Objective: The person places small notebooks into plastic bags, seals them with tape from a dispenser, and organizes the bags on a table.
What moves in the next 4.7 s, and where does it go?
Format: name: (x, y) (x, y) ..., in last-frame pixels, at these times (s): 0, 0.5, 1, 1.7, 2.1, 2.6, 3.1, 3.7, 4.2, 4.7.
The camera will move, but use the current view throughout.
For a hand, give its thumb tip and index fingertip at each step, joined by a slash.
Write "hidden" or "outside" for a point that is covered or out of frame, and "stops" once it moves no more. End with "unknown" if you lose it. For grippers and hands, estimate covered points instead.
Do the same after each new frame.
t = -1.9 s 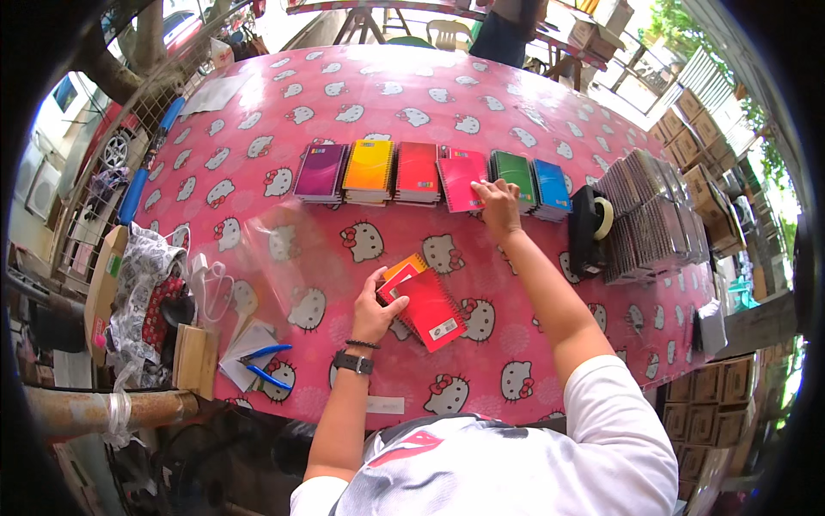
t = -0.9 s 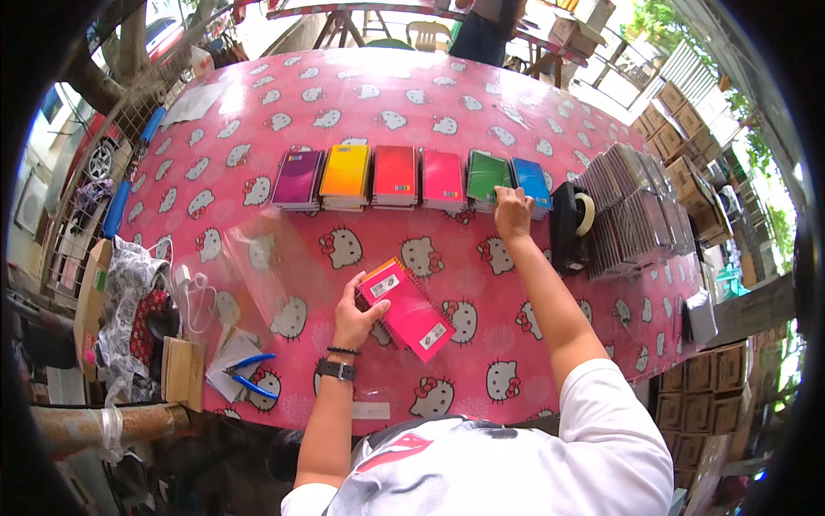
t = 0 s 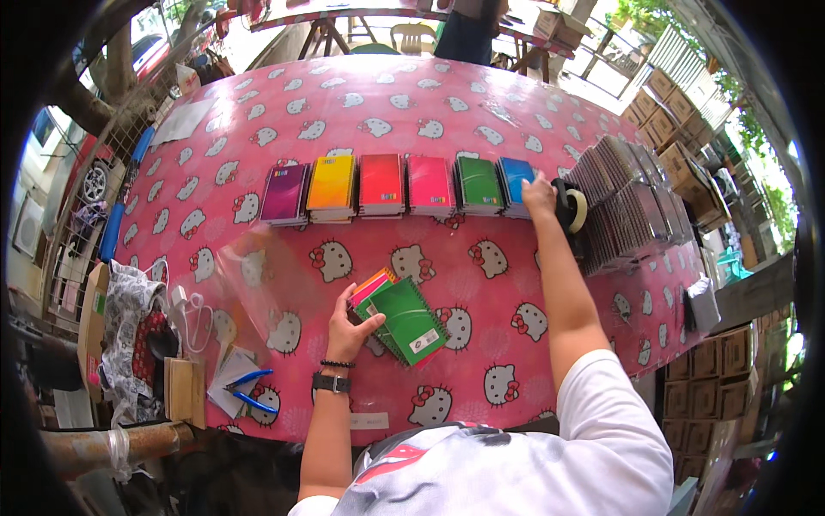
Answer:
stack of small spiral notebooks: (397, 317) (388, 319) (408, 301) (413, 336) (406, 313) stops
blue notebook: (518, 181) (458, 185) (431, 312) (415, 312) (408, 312) (402, 306) stops
clear plastic wrapper: hidden hidden hidden hidden hidden (433, 290) (443, 280) (415, 294) (405, 294) (405, 295)
left hand: (380, 317)/(353, 288) (375, 317)/(348, 286) (406, 329)/(337, 266) (418, 357)/(386, 317) (409, 311)/(374, 297) (373, 294)/(363, 292) (380, 313)/(359, 304) (414, 312)/(358, 287) (413, 313)/(361, 293) (385, 309)/(367, 295)
right hand: (511, 185)/(526, 177) (481, 204)/(483, 189) (419, 319)/(422, 276) (415, 364)/(417, 307) (404, 302)/(417, 285) (403, 285)/(413, 283) (464, 302)/(472, 295) (416, 375)/(405, 358) (383, 228)/(389, 225) (416, 299)/(420, 280)

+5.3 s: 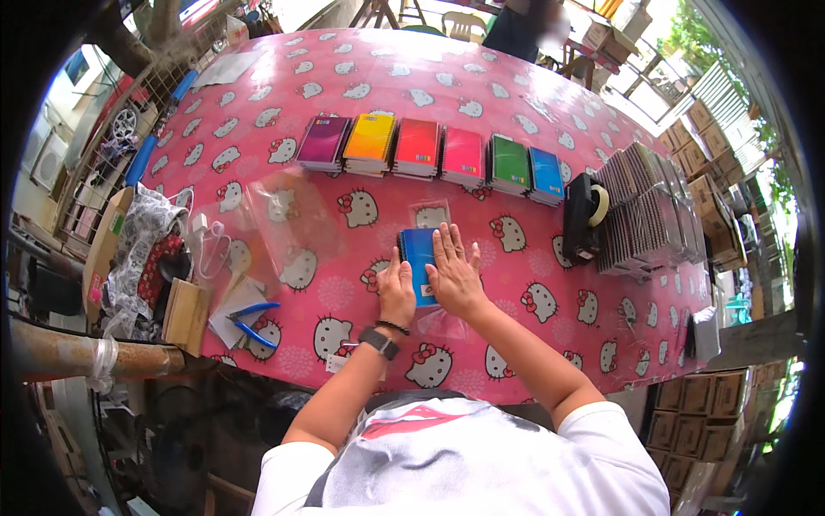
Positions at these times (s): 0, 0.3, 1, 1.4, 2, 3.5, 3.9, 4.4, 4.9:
stack of small spiral notebooks: (423, 267) (425, 267) (431, 266) (429, 265) (428, 271) (432, 270) (430, 265) (443, 273) (440, 283)
clear plastic wrapper: (432, 264) (412, 261) (430, 262) (429, 265) (428, 271) (431, 269) (431, 262) (445, 264) (442, 272)
left hand: (401, 262)/(387, 247) (371, 275)/(356, 260) (414, 279)/(417, 262) (413, 278)/(407, 239) (424, 284)/(431, 247) (427, 282)/(430, 239) (404, 291)/(393, 254) (443, 304)/(423, 250) (422, 318)/(371, 243)
right hand: (430, 266)/(440, 232) (431, 264)/(442, 230) (421, 252)/(430, 253) (441, 286)/(426, 248) (419, 297)/(432, 226) (422, 254)/(441, 239) (459, 288)/(461, 271) (448, 306)/(462, 242) (469, 320)/(478, 268)

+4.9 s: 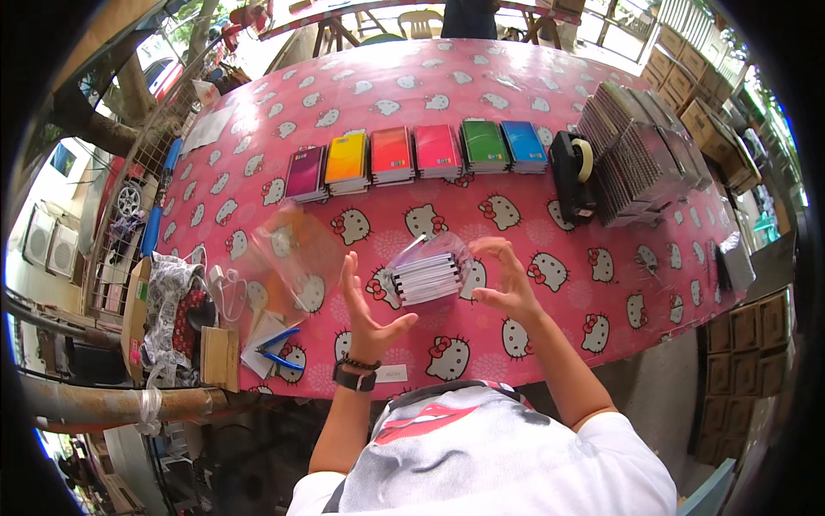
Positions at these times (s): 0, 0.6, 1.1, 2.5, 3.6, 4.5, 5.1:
left hand: (419, 315)/(353, 257) (418, 336)/(422, 289) (418, 332)/(432, 289) (423, 314)/(419, 274) (413, 262)/(411, 250) (423, 268)/(418, 249) (411, 246)/(406, 234)
right hand: (465, 306)/(460, 253) (465, 324)/(428, 306) (590, 188)/(596, 191) (461, 301)/(460, 282) (428, 252)/(428, 242) (415, 245)/(412, 249) (435, 266)/(433, 254)

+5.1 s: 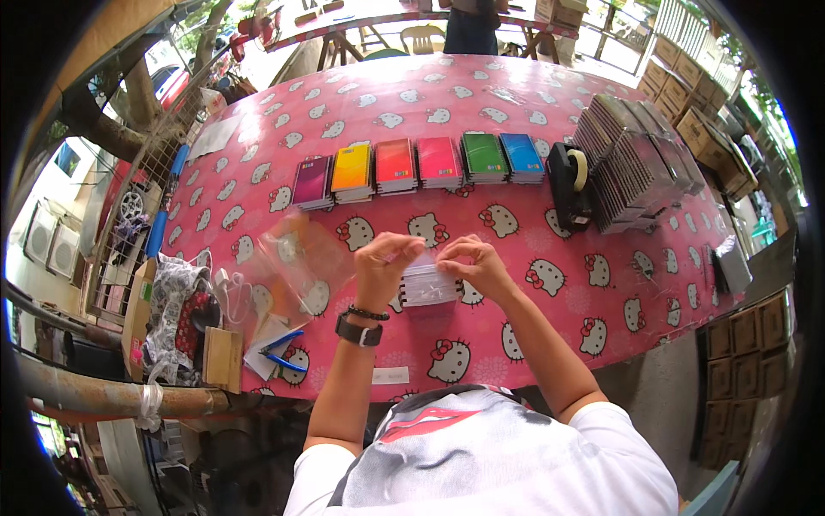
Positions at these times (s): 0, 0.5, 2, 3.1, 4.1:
stack of small spiral notebooks: (428, 284) (429, 284) (423, 300) (433, 295) (433, 287)
clear plastic wrapper: (425, 271) (427, 280) (424, 298) (436, 295) (433, 281)
left hand: (417, 249)/(413, 237) (429, 308)/(420, 259) (444, 336)/(434, 295) (444, 328)/(431, 262) (420, 265)/(403, 230)
right hand: (440, 270)/(438, 258) (443, 308)/(427, 272) (588, 195)/(590, 197) (471, 269)/(481, 271) (446, 257)/(454, 241)

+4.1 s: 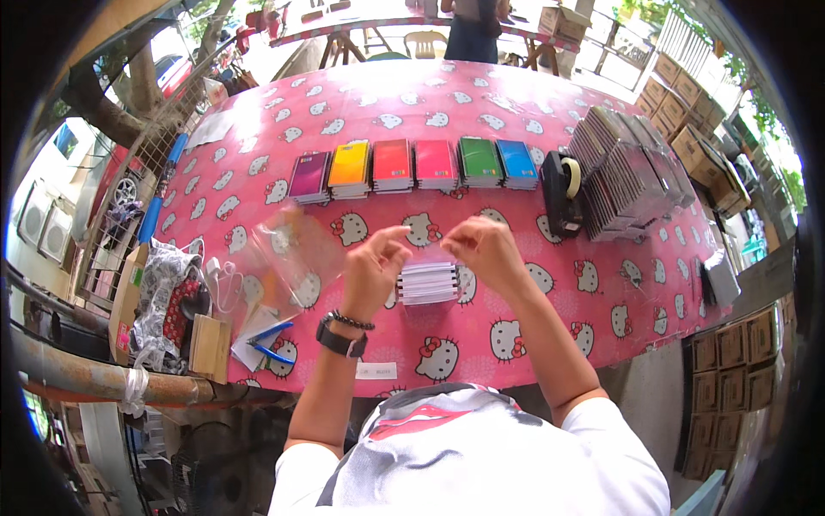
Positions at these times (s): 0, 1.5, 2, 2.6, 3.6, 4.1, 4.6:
left hand: (416, 260)/(401, 225) (387, 326)/(418, 300) (384, 334)/(415, 300) (400, 335)/(434, 304) (402, 338)/(434, 300) (409, 337)/(430, 288) (411, 260)/(409, 241)
right hand: (442, 253)/(451, 239) (467, 333)/(432, 312) (470, 333)/(432, 315) (591, 205)/(591, 207) (435, 274)/(445, 274) (449, 289)/(478, 268) (438, 287)/(433, 262)

